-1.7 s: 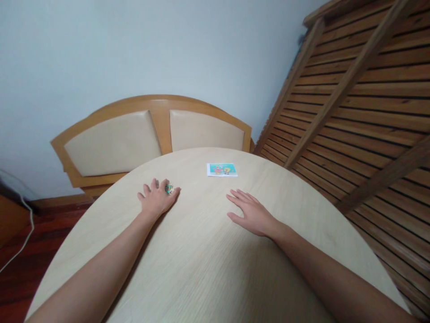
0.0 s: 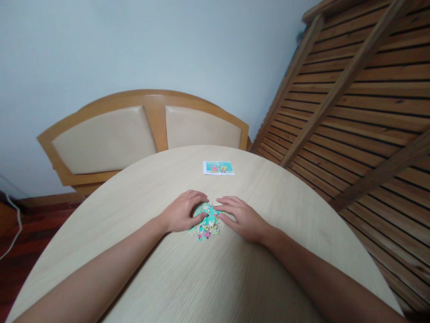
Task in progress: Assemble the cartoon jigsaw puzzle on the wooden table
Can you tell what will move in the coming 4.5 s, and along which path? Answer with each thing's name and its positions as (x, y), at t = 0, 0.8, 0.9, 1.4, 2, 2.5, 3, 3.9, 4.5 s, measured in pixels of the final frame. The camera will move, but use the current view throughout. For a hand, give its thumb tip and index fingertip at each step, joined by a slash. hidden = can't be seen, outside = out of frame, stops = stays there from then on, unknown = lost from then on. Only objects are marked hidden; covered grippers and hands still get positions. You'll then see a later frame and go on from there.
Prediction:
left hand: (206, 214)/(210, 202) (208, 215)/(212, 213) (208, 215)/(212, 213) (209, 215)/(214, 214) (210, 212)/(214, 211) (211, 211)/(215, 212) (213, 212)/(214, 214) (192, 195)/(195, 197) (211, 211)/(217, 207)
right hand: (219, 216)/(212, 209) (221, 213)/(211, 209) (222, 212)/(212, 209) (232, 200)/(225, 200) (231, 203)/(225, 204) (218, 213)/(216, 211) (216, 216)/(215, 217) (242, 199)/(236, 199) (225, 209)/(217, 199)

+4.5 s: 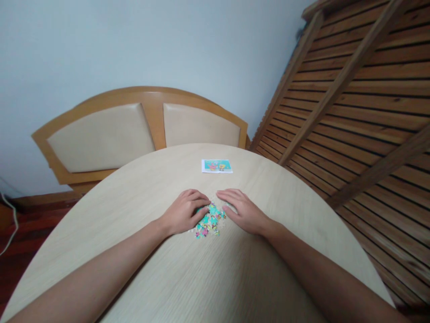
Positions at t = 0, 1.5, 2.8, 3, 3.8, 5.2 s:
left hand: (209, 210)/(215, 205) (210, 211)/(214, 206) (208, 207)/(213, 204) (210, 217)/(215, 206) (209, 217)/(214, 213) (205, 215)/(209, 213)
right hand: (223, 207)/(215, 197) (220, 214)/(213, 203) (227, 202)/(226, 203) (236, 197)/(235, 198) (232, 196)/(231, 197) (236, 204)/(235, 206)

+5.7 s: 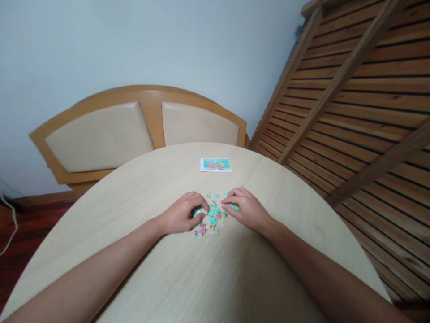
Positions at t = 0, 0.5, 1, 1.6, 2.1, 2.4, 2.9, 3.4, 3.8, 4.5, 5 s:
left hand: (204, 214)/(209, 213) (203, 202)/(204, 203) (195, 195)/(197, 197) (209, 218)/(213, 211) (210, 221)/(217, 214) (210, 225)/(222, 217) (210, 225)/(220, 215) (209, 222)/(220, 211) (195, 189)/(201, 197) (196, 193)/(199, 198) (194, 201)/(198, 200)
right hand: (224, 205)/(222, 204) (223, 205)/(224, 206) (221, 207)/(220, 206) (220, 214)/(221, 211) (225, 203)/(225, 204) (224, 219)/(225, 211) (231, 202)/(230, 205) (226, 211)/(226, 209) (224, 213)/(224, 215) (224, 212)/(221, 211) (219, 223)/(210, 214)

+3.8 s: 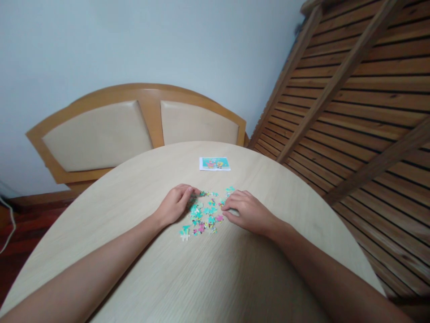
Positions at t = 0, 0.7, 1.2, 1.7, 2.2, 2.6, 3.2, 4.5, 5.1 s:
left hand: (194, 188)/(200, 195) (195, 192)/(198, 197) (193, 200)/(197, 198) (194, 199)/(198, 201) (193, 203)/(192, 207) (193, 200)/(195, 202) (192, 198)/(193, 200) (184, 205)/(189, 205) (189, 205)/(186, 205)
right hand: (223, 211)/(223, 213) (222, 210)/(219, 210) (218, 221)/(209, 213) (218, 221)/(210, 213) (218, 221)/(209, 213) (216, 219)/(209, 212) (215, 225)/(210, 219) (222, 208)/(220, 210) (233, 200)/(229, 201)

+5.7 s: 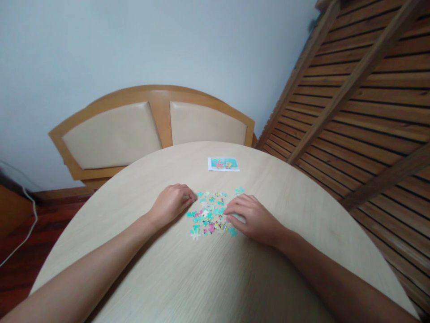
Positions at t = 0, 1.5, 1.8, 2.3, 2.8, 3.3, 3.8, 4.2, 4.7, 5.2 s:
left hand: (193, 199)/(195, 203) (198, 202)/(198, 205) (201, 208)/(202, 209) (200, 208)/(201, 210) (201, 202)/(199, 205) (204, 208)/(204, 211) (206, 214)/(207, 214) (206, 215)/(212, 213) (205, 214)/(208, 213) (199, 205)/(199, 209)
right hand: (227, 217)/(224, 216) (229, 225)/(225, 221) (226, 232)/(220, 227) (235, 229)/(231, 230) (242, 234)/(236, 234) (234, 231)/(232, 231) (233, 233)/(232, 231) (232, 233)/(234, 236) (222, 268)/(207, 234) (220, 257)/(208, 224)

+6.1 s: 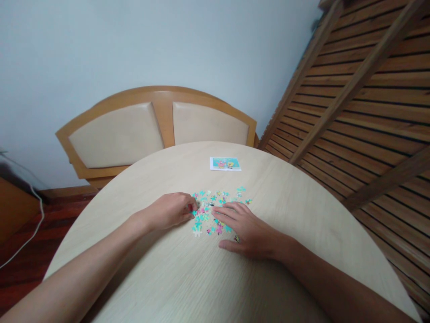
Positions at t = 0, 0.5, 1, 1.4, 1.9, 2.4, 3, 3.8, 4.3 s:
left hand: (192, 215)/(196, 214) (184, 214)/(189, 212) (195, 215)/(200, 214) (197, 216)/(201, 214) (198, 215)/(205, 212) (203, 213)/(206, 214) (193, 220)/(196, 225) (196, 231)/(197, 229) (195, 240)/(198, 237)
right hand: (219, 250)/(211, 216) (220, 247)/(212, 218) (219, 240)/(214, 239) (219, 245)/(217, 248) (218, 245)/(210, 233) (221, 239)/(213, 226) (218, 247)/(209, 232) (213, 287)/(198, 243) (212, 258)/(209, 260)

